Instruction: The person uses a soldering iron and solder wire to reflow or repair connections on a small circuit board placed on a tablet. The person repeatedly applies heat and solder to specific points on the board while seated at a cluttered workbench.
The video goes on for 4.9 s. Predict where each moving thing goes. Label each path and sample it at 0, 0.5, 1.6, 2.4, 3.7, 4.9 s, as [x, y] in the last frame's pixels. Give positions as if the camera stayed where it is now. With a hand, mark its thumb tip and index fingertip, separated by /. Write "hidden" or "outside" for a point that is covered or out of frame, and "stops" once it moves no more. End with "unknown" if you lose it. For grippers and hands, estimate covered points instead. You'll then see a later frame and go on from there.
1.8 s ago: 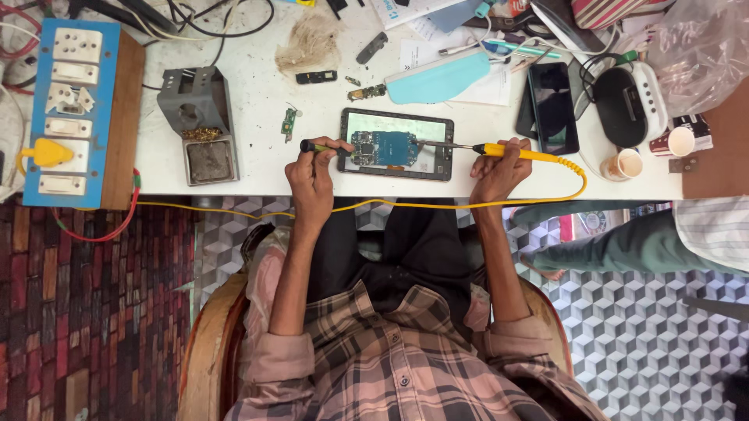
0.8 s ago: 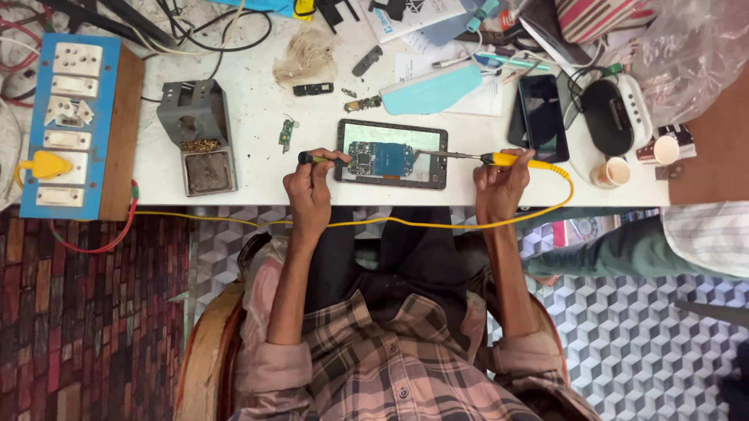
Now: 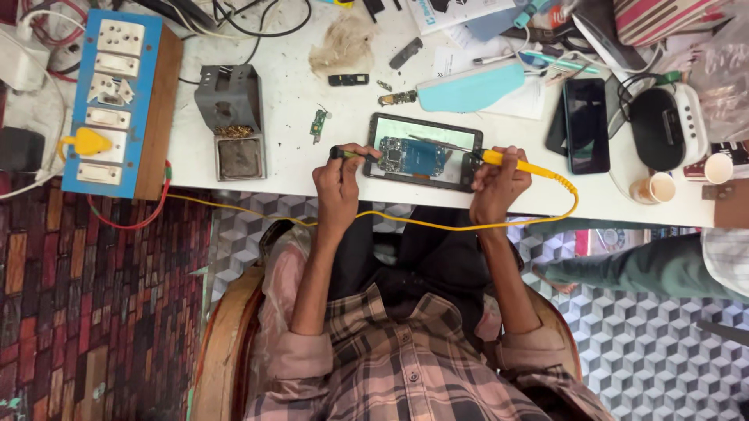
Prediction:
yellow soldering iron: [493, 158] [482, 158] [459, 121] [460, 124] [463, 144] [498, 154]
right hand: [516, 147]/[495, 154] [504, 147]/[483, 154] [444, 107]/[450, 120] [440, 117]/[453, 128] [442, 121]/[449, 144] [524, 140]/[502, 165]

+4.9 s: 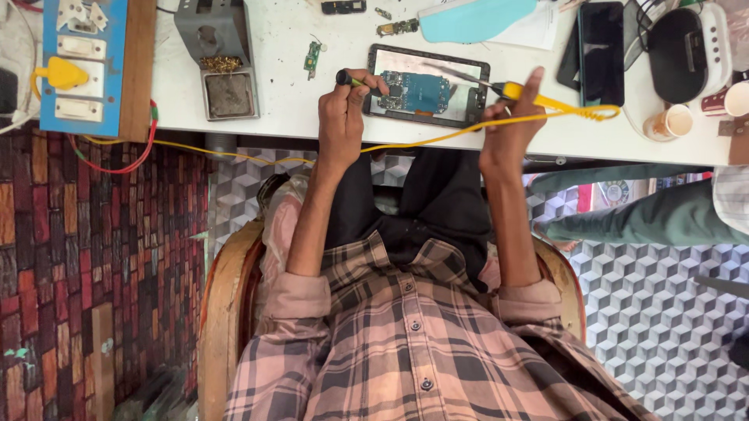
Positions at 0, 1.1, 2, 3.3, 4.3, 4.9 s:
yellow soldering iron: [514, 91] [539, 127] [525, 130] [526, 129] [534, 99] [523, 133]
green and black screwdriver: [355, 82] [356, 91] [354, 92] [351, 89] [367, 114] [363, 90]
left hand: [364, 81]/[373, 85] [364, 86]/[374, 88] [364, 89]/[371, 86] [362, 88]/[370, 86] [370, 103]/[376, 106] [369, 87]/[379, 89]
right hand: [543, 73]/[517, 104] [563, 117]/[545, 123] [547, 118]/[532, 125] [547, 118]/[533, 125] [552, 98]/[538, 93] [529, 131]/[533, 130]

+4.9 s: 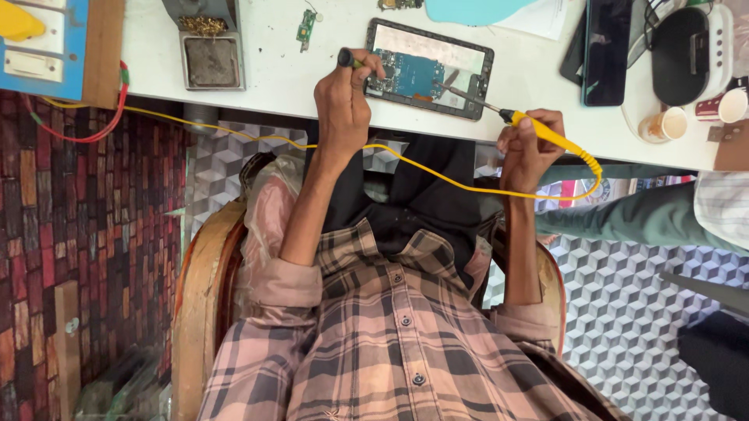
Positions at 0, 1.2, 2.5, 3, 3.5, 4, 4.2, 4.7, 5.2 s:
yellow soldering iron: [522, 120] [521, 128] [524, 130] [523, 131] [545, 123] [542, 110] [543, 115] stops
right hand: [528, 118]/[532, 118] [536, 127]/[532, 123] [538, 130]/[534, 129] [538, 129]/[533, 128] [571, 128]/[547, 118] [575, 100]/[555, 108] [577, 104]/[556, 110] stops

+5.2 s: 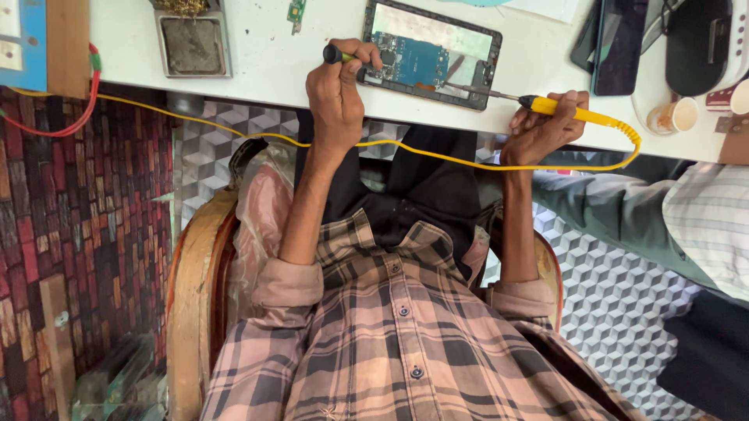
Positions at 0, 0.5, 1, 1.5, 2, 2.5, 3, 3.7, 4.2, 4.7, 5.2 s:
yellow soldering iron: [543, 105] [544, 102] [522, 90] [526, 99] [573, 95] [548, 102] stops
right hand: [579, 93]/[557, 103] [577, 90]/[558, 101] [549, 66]/[540, 93] [556, 73]/[546, 107] [611, 97]/[581, 92] [588, 93]/[555, 99] [586, 95]/[552, 101] [585, 95]/[554, 101] stops

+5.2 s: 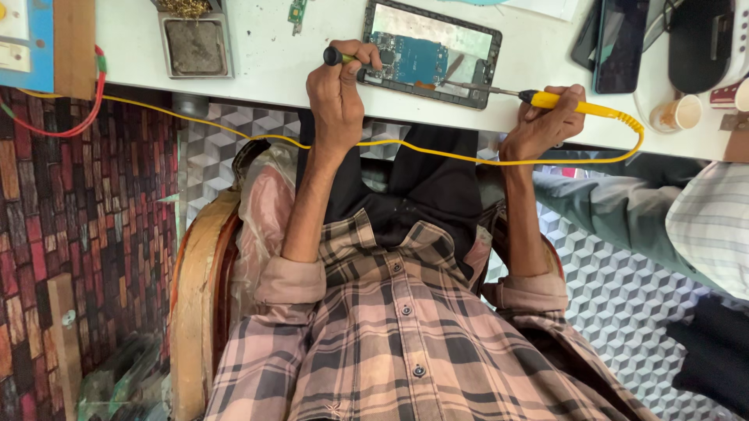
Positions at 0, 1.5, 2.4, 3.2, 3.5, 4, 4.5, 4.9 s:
yellow soldering iron: [545, 101] [518, 88] [519, 81] [551, 97] [552, 102] [540, 107] stops
right hand: [581, 92]/[550, 98] [527, 52]/[523, 94] [525, 50]/[528, 87] [583, 83]/[554, 95] [587, 90]/[558, 100] [571, 95]/[547, 107] stops

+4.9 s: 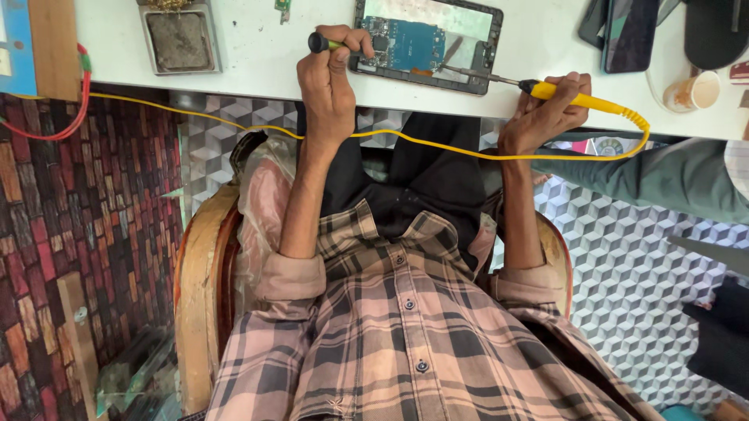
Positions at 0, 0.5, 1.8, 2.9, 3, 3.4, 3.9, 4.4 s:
yellow soldering iron: [544, 90] [541, 77] [571, 60] [545, 87] [542, 86] [541, 85] [529, 70] [530, 80]
green and black screwdriver: [334, 46] [333, 43] [336, 40] [336, 38] [336, 38] [337, 33] [336, 33] [331, 29]
right hand: [577, 76]/[553, 91] [575, 52]/[558, 78] [611, 53]/[572, 66] [578, 77]/[555, 83] [576, 74]/[553, 83] [574, 73]/[550, 85] [523, 32]/[524, 80] [546, 58]/[533, 74]

